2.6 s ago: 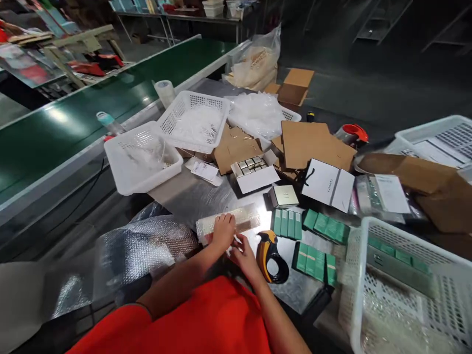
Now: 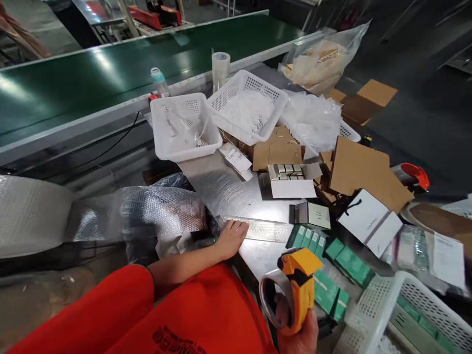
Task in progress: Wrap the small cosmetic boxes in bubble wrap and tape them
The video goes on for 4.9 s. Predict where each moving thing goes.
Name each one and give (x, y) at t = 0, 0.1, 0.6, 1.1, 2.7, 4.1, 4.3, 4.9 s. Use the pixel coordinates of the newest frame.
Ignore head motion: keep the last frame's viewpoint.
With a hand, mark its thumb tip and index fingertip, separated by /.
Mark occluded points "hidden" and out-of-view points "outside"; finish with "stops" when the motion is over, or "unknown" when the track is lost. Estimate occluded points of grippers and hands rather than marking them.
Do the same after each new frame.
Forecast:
yellow and black tape dispenser: (291, 290) (280, 276) (258, 245) (253, 258) hidden (254, 264) (249, 249) (278, 270)
long bubble-wrapped box: (257, 231) (255, 228) (251, 227) (256, 229) (254, 216) (255, 214) (253, 216) (250, 213)
left hand: (243, 236)/(249, 227) (242, 237)/(247, 230) (240, 229)/(246, 225) (241, 231)/(256, 220) (243, 220)/(250, 203) (238, 224)/(248, 201) (237, 225)/(248, 204) (251, 224)/(256, 205)
right hand: (308, 303)/(288, 300) (291, 281)/(279, 285) (260, 239)/(258, 252) (257, 259)/(252, 271) unknown

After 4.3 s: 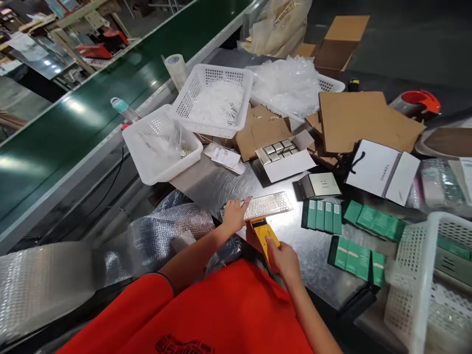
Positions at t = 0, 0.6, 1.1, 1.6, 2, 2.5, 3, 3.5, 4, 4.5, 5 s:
yellow and black tape dispenser: (264, 243) (300, 254) (321, 268) (326, 267) (334, 277) stops
long bubble-wrapped box: (258, 207) (256, 206) (333, 268) outside outside outside outside outside outside outside outside
long shiny gold cosmetic box: (453, 265) (453, 265) (453, 265) (453, 265) (453, 265) (453, 265) (453, 265) (457, 289) outside (418, 256) (367, 258)
left hand: (246, 222)/(250, 197) (259, 217)/(257, 195) (328, 260)/(302, 231) (377, 288)/(349, 268) (332, 266)/(308, 253) (330, 268)/(305, 255) (338, 257)/(321, 248) (450, 295)/outside outside (417, 279)/(442, 255) (366, 285)/(376, 260)
right hand: (269, 237)/(270, 251) (298, 266)/(301, 269) (318, 272)/(325, 240) outside outside outside outside outside outside (444, 311)/(436, 282) (459, 294)/(447, 277)

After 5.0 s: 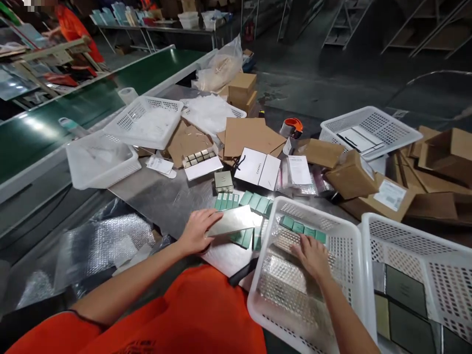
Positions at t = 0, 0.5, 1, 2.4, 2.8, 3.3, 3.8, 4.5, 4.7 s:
long bubble-wrapped box: (301, 248) (296, 253) (287, 252) hidden hidden hidden hidden hidden hidden
long shiny gold cosmetic box: (229, 221) (220, 219) (220, 220) (185, 236) (194, 242) (197, 238) (191, 232) (173, 211) (165, 206)
bubble wrap strip on a roll: (103, 246) (103, 246) (103, 246) (86, 244) (64, 236) (83, 224) (96, 223) (85, 227) (78, 228)
left hand: (214, 234)/(222, 217) (203, 235)/(211, 215) (211, 241)/(210, 217) (114, 246)/(117, 245) (92, 237)/(95, 232) (152, 221)/(150, 222) (165, 227)/(163, 232) (161, 210)/(162, 201) (157, 212)/(158, 204)
right hand: (295, 243)/(296, 236) (290, 243)/(292, 245) (223, 229)/(241, 219) (170, 225)/(196, 223) (182, 229)/(202, 229) (185, 225)/(206, 221) (181, 219)/(201, 213) (161, 204)/(187, 187) (158, 201)/(172, 185)

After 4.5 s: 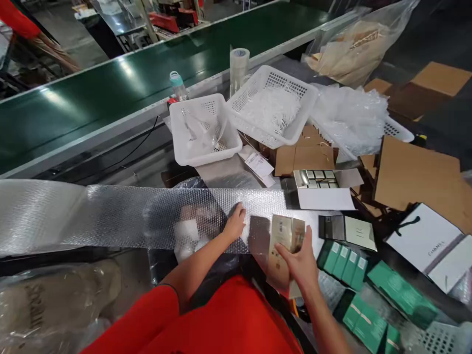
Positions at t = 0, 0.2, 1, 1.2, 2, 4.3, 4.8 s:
long shiny gold cosmetic box: (286, 255) (265, 232) (255, 220) (255, 220) (264, 224) (269, 226) (265, 225)
bubble wrap strip on a roll: (181, 218) (172, 213) (179, 214) (175, 213) (179, 217) (181, 224) (177, 225)
left hand: (250, 226)/(253, 215) (243, 224)/(249, 217) (239, 220)/(243, 205) (240, 221)/(243, 205) (240, 213)/(244, 205) (270, 223)/(263, 230) (254, 224)/(259, 226)
right hand: (275, 240)/(307, 225) (259, 221)/(277, 206) (250, 215)/(265, 200) (249, 215)/(265, 201) (286, 246)/(297, 239) (269, 229)/(277, 223) (262, 232)/(275, 224)

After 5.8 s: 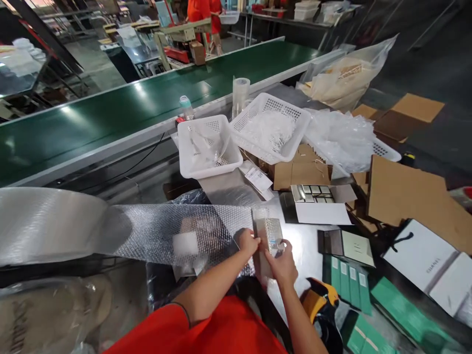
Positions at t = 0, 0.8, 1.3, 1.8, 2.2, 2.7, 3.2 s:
right hand: (266, 247)/(279, 241) (266, 250)/(275, 243) (260, 249)/(268, 243) (270, 255)/(275, 248) (268, 253)/(274, 245) outside outside

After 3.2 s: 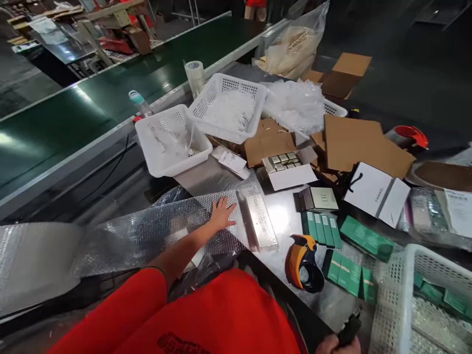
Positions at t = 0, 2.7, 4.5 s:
yellow and black tape dispenser: (304, 264) (304, 264) (267, 294)
long shiny gold cosmetic box: (258, 218) (252, 210) (255, 209)
bubble wrap strip on a roll: (162, 231) (151, 238) (151, 238)
black knife: (348, 331) (333, 312) (333, 312)
left hand: (235, 224)/(236, 205) (247, 216)/(251, 209) (244, 227)/(249, 201)

